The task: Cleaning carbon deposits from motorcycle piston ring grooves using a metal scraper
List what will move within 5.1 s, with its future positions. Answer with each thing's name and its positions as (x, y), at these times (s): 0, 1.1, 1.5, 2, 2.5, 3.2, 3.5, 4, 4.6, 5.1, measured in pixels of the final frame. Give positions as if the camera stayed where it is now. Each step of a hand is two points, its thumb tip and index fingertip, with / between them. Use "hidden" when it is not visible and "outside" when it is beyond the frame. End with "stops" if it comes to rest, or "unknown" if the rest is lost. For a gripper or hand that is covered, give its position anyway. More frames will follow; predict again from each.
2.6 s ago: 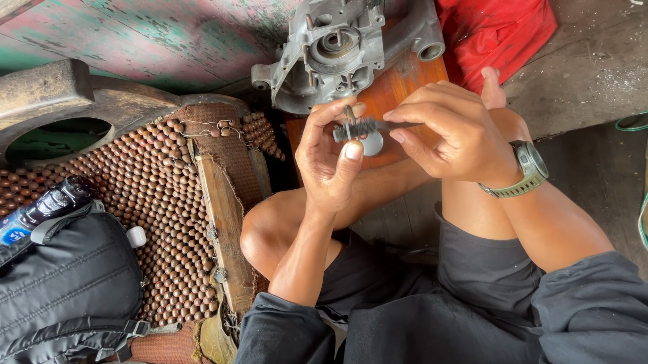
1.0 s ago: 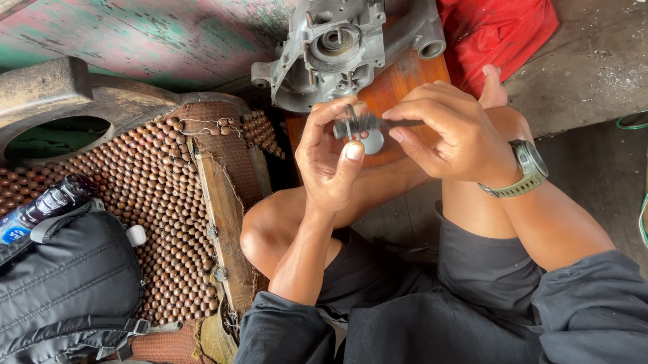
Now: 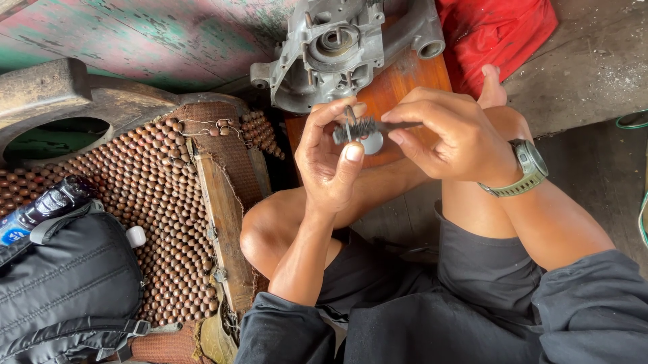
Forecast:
small dark wire brush: (380, 125) (379, 122) (379, 116) (379, 118) (380, 116) (378, 114) (380, 114) (388, 105) (398, 101) (396, 101)
thin metal piston ring: (349, 124) (348, 125) (348, 126) (348, 126) (346, 126) (344, 124) (347, 124) (352, 120) (365, 113) (362, 112)
left hand: (357, 145)/(345, 101) (355, 145)/(343, 100) (357, 146)/(347, 99) (358, 147)/(346, 101) (356, 146)/(344, 99) (355, 145)/(343, 95) (358, 144)/(339, 92) (366, 142)/(345, 92) (380, 131)/(351, 84) (377, 132)/(352, 85)
right hand: (390, 127)/(381, 120) (392, 123)/(384, 115) (397, 123)/(390, 113) (396, 123)/(387, 114) (397, 120)/(388, 112) (399, 121)/(390, 114) (400, 120)/(389, 113) (412, 110)/(399, 106) (421, 104)/(410, 100) (418, 102)/(406, 97)

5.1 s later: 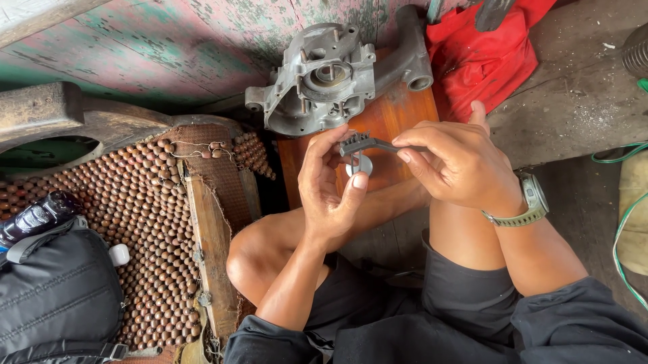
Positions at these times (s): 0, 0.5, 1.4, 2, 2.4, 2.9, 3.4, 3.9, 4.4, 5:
left hand: (366, 174)/(344, 127) (360, 173)/(340, 128) (368, 178)/(335, 131) stops
right hand: (405, 149)/(394, 143) (402, 153)/(391, 146) (399, 153)/(388, 148) (396, 152)/(386, 147) (395, 150)/(385, 147) (394, 153)/(384, 150) (397, 151)/(387, 146) (397, 149)/(387, 146) (397, 151)/(387, 147) (394, 152)/(382, 151)

